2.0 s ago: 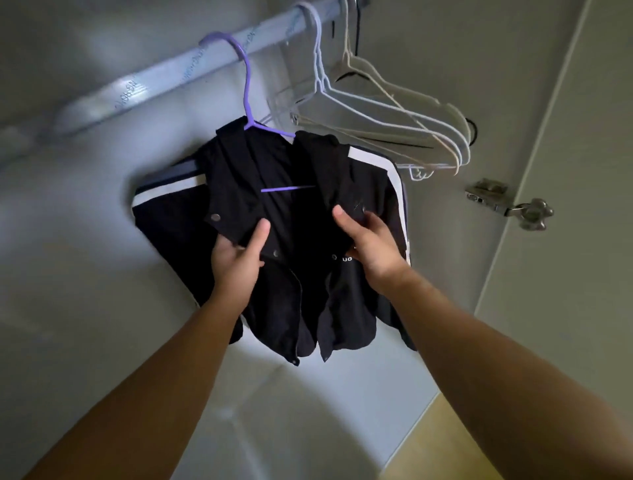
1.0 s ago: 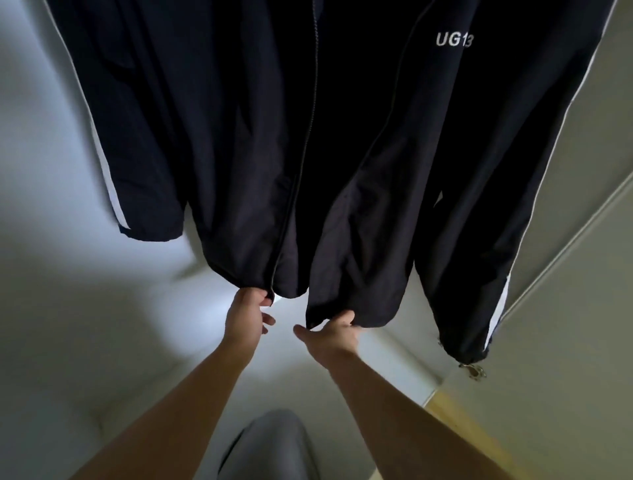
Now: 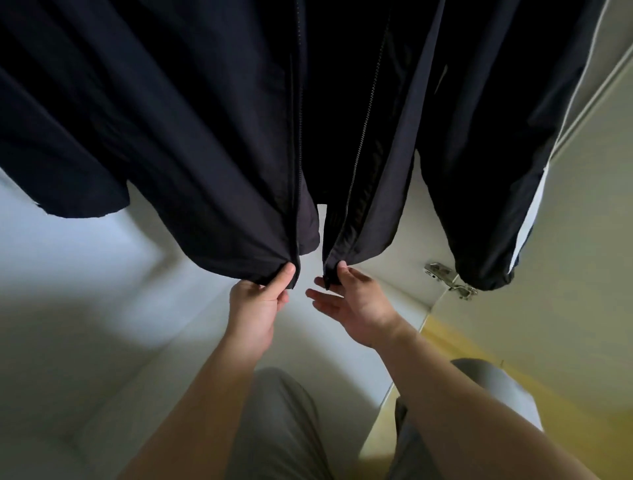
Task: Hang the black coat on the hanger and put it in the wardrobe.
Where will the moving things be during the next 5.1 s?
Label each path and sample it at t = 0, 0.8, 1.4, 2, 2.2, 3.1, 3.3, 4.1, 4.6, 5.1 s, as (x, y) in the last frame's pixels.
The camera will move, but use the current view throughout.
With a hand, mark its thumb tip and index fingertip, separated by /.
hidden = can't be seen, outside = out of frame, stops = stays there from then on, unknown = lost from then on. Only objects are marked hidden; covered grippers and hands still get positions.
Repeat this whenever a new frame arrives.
black coat with white stripes: (287, 104) (281, 120) (286, 126) (272, 123) (258, 122) (260, 126) (259, 125) (259, 128) (263, 130) (267, 123)
left hand: (290, 267)/(284, 282) (293, 286)/(290, 289) (302, 292)/(298, 283) (294, 276)/(287, 260) (281, 276)/(270, 293) (264, 278)/(259, 287) (267, 279)/(259, 289) (264, 276)/(258, 292) (265, 279)/(262, 282) (266, 282)/(242, 310)
right hand: (338, 264)/(322, 271) (316, 295)/(316, 295) (307, 304)/(310, 305) (304, 307)/(303, 312) (301, 307)/(297, 307) (279, 296)/(277, 296) (277, 293)/(278, 294) (277, 292)/(279, 295) (276, 290)/(278, 292) (275, 288)/(280, 284)

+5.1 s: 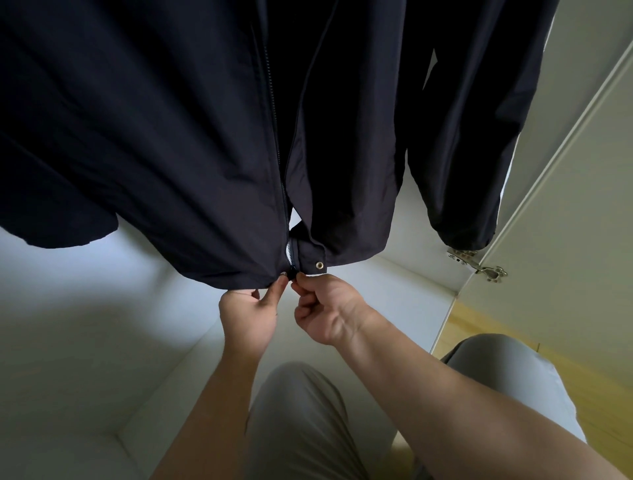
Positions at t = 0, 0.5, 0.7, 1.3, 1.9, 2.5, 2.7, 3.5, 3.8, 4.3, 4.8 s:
black coat with white stripes: (272, 114) (264, 109) (258, 104) (247, 96) (249, 113) (261, 111) (258, 112) (262, 114) (257, 116) (262, 115) (256, 100)
left hand: (285, 276)/(263, 305) (279, 277)/(276, 288) (281, 273)/(281, 282) (290, 257)/(294, 276) (287, 273)/(291, 290) (300, 261)/(295, 285) (298, 260)/(297, 286) (296, 268)/(288, 274) (290, 274)/(281, 287) (285, 281)/(273, 290) (278, 272)/(278, 280)
right hand: (294, 281)/(299, 277) (294, 283)/(295, 279) (297, 284)/(291, 292) (299, 275)/(300, 275) (292, 285)/(287, 291) (299, 284)/(296, 283) (298, 285)/(297, 283) (296, 286)/(294, 285) (294, 291)/(293, 288) (294, 290)/(292, 287) (298, 256)/(300, 256)

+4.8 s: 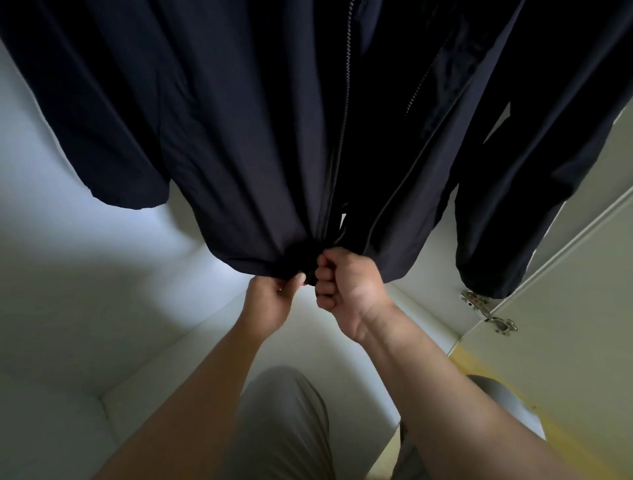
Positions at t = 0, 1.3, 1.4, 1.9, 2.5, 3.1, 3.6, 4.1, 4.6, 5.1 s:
black coat with white stripes: (321, 114) outside outside outside outside hidden hidden hidden outside outside
left hand: (300, 276)/(300, 283) (322, 156)/(299, 186) (318, 119)/(308, 133) outside outside unknown
right hand: (326, 264)/(330, 265) (346, 62)/(353, 71) (341, 71)/(347, 83) outside unknown

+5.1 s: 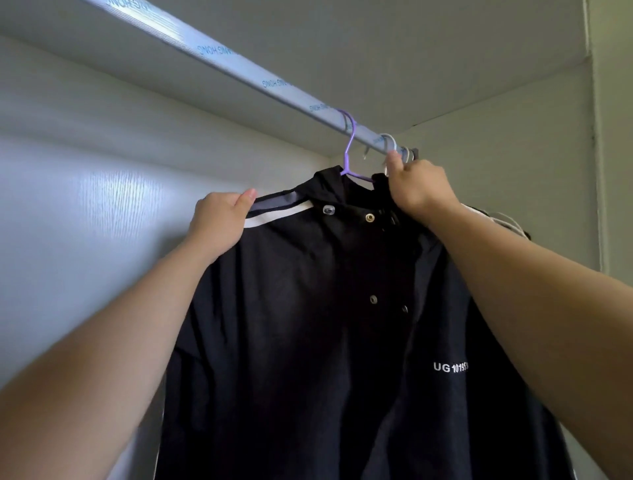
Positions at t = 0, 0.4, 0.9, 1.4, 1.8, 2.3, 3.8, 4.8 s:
black coat with white stripes: (346, 346) (334, 349) (349, 348) (341, 340) (341, 345) (340, 340) (335, 340) (329, 338)
left hand: (249, 187)/(230, 218) (219, 199)/(215, 238) (258, 233)/(247, 206) (225, 201)/(221, 234) (230, 231)/(235, 228) (260, 182)/(251, 217) (240, 190)/(232, 221) (221, 192)/(224, 223)
right hand: (394, 150)/(394, 182) (406, 163)/(411, 196) (439, 199)/(432, 201) (420, 184)/(412, 174) (419, 187)/(412, 178) (482, 196)/(478, 234) (406, 183)/(419, 210) (411, 181)/(416, 207)

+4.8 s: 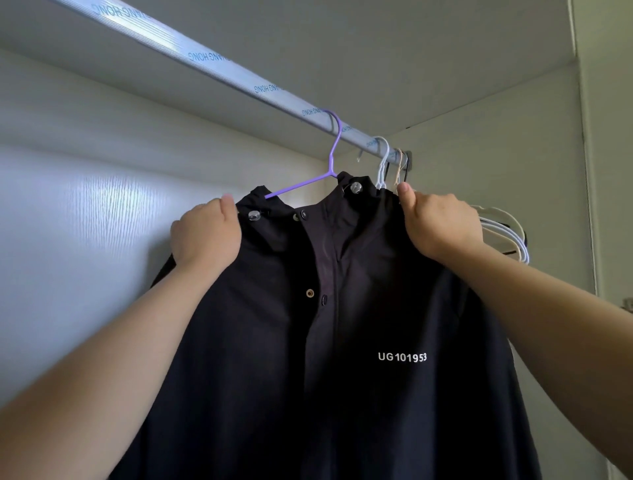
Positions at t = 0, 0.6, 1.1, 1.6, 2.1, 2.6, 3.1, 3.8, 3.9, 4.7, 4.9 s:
black coat with white stripes: (326, 341) (327, 340) (330, 344) (332, 326) (317, 327) (328, 317) (333, 312) (330, 309) (332, 307) (325, 311) (314, 309)
left hand: (215, 197)/(219, 228) (253, 178)/(255, 203) (260, 172)/(254, 204) (275, 210)/(278, 216) (252, 184)/(260, 186) (253, 164)/(273, 156) (267, 183)/(276, 191) (306, 216)/(306, 223) (303, 226)/(300, 229) (285, 215)/(276, 221) (260, 176)/(267, 193)
right hand: (404, 183)/(410, 208) (406, 195)/(410, 217) (417, 186)/(417, 205) (380, 186)/(379, 188) (378, 172)/(383, 178) (394, 160)/(400, 156) (393, 164)/(382, 169) (377, 182)/(368, 185) (379, 169)/(360, 176) (379, 174)/(382, 181) (350, 167)/(363, 199)

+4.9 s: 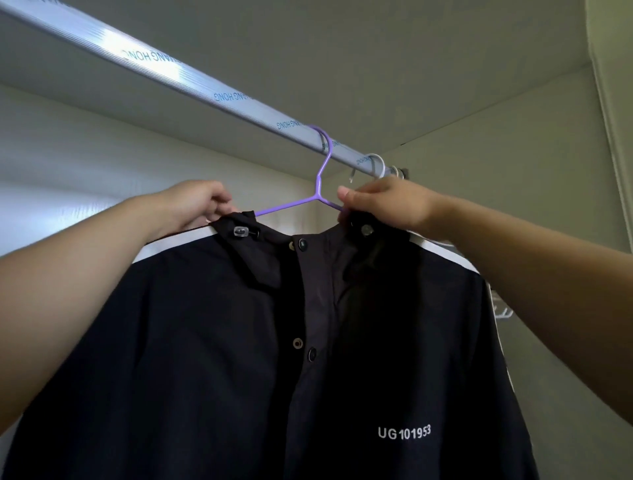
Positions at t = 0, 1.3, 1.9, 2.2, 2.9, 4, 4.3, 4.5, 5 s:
black coat with white stripes: (297, 361) (318, 374) (301, 411) (302, 436) (328, 429) hidden hidden hidden outside
left hand: (233, 200)/(241, 220) (249, 202)/(228, 244) (130, 274)/(135, 319) (86, 303)/(85, 336) (297, 192)/(291, 184) outside outside outside (339, 242)/(334, 257)
right hand: (336, 188)/(354, 224) (390, 187)/(404, 219) (479, 281)/(476, 292) (507, 289)/(511, 311) (417, 229)/(422, 245) unknown

